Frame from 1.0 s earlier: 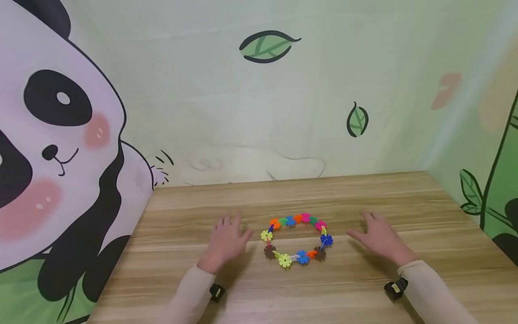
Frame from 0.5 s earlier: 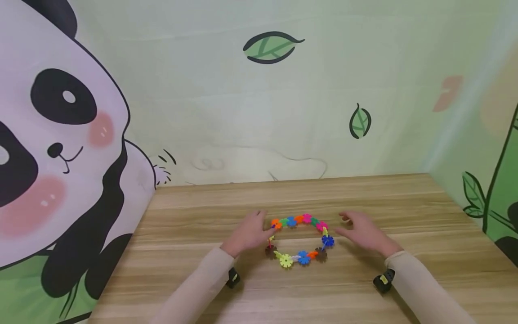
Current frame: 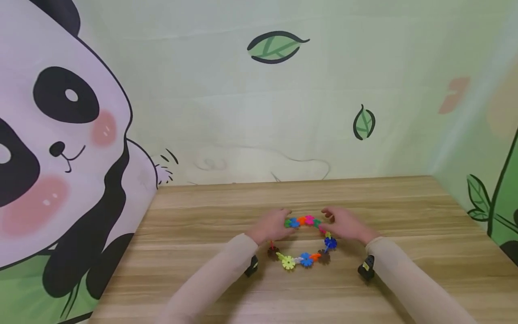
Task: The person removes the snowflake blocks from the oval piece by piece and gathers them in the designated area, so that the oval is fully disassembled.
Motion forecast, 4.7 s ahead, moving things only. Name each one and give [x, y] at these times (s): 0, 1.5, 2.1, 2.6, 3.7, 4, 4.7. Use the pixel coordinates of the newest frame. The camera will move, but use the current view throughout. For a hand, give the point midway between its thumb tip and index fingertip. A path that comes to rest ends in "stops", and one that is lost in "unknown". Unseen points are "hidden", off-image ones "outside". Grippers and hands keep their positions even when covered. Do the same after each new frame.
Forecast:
pink snowflake block: [309, 221] [309, 220] [312, 219] [313, 217] [306, 213] [304, 213] [300, 208]
green snowflake block: [317, 222] [316, 221] [320, 219] [321, 217] [314, 214] [312, 214] [308, 213]
left hand: [289, 216] [296, 220] [292, 218] [292, 218] [294, 208] stops
right hand: [312, 213] [303, 218] [307, 216] [309, 213] [304, 211] stops

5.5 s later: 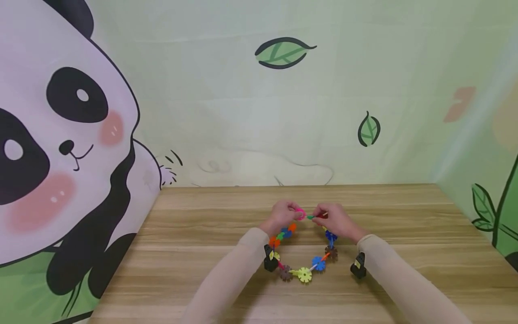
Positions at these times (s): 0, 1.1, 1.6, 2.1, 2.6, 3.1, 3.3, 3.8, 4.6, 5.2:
pink snowflake block: [299, 211] [250, 211] [227, 218] [213, 220] [208, 219] stops
left hand: [297, 210] [248, 207] [228, 212] [215, 214] [209, 215] [209, 213] [208, 213] [214, 209] [259, 208] [293, 213]

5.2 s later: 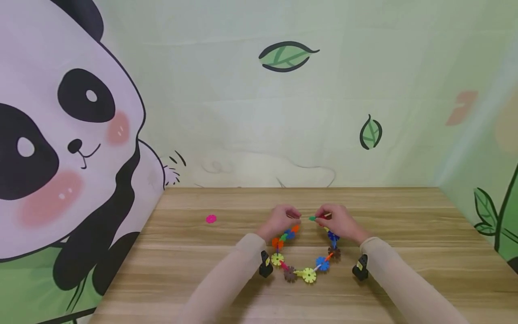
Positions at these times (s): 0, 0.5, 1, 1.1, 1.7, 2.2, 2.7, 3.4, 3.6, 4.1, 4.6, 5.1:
green snowflake block: [312, 218] [312, 217] [312, 217] [311, 218] [310, 217] [308, 216] [307, 215] [285, 208] [277, 209] [257, 210] [240, 212] [234, 218]
left hand: [294, 214] [302, 214] [302, 214] [301, 214] [305, 214] [304, 214] [302, 214] [282, 206] [275, 207] [257, 206] [243, 208] [235, 215]

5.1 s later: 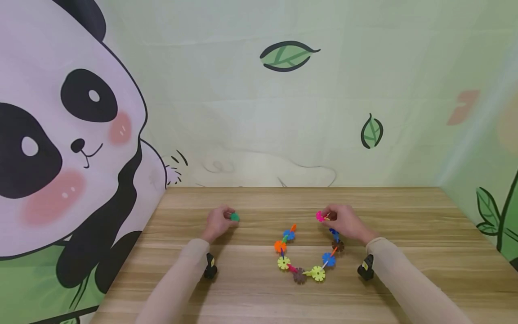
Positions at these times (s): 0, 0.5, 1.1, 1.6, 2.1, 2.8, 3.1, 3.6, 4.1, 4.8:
left hand: [236, 214] [232, 214] [231, 213] [234, 210] [255, 206] [284, 207] [293, 209] [304, 211] stops

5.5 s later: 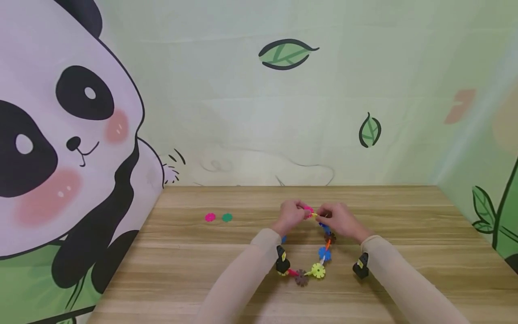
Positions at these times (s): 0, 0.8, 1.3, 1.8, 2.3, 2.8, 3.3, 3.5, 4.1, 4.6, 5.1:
pink snowflake block: [308, 209] [281, 205] [259, 205] [248, 215] stops
left hand: [302, 207] [277, 199] [258, 202] [249, 210] [246, 214] [246, 214] [245, 212] [247, 208] [274, 206] [295, 209] [302, 212]

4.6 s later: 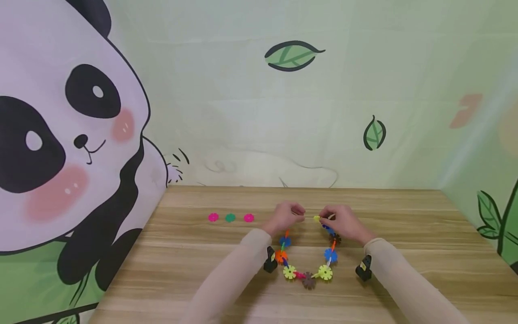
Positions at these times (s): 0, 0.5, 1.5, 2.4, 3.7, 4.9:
yellow snowflake block: [317, 218] [315, 217] [316, 216] [314, 215] [267, 208] [220, 227]
left hand: [298, 211] [305, 214] [306, 212] [308, 214] [265, 204] [222, 219]

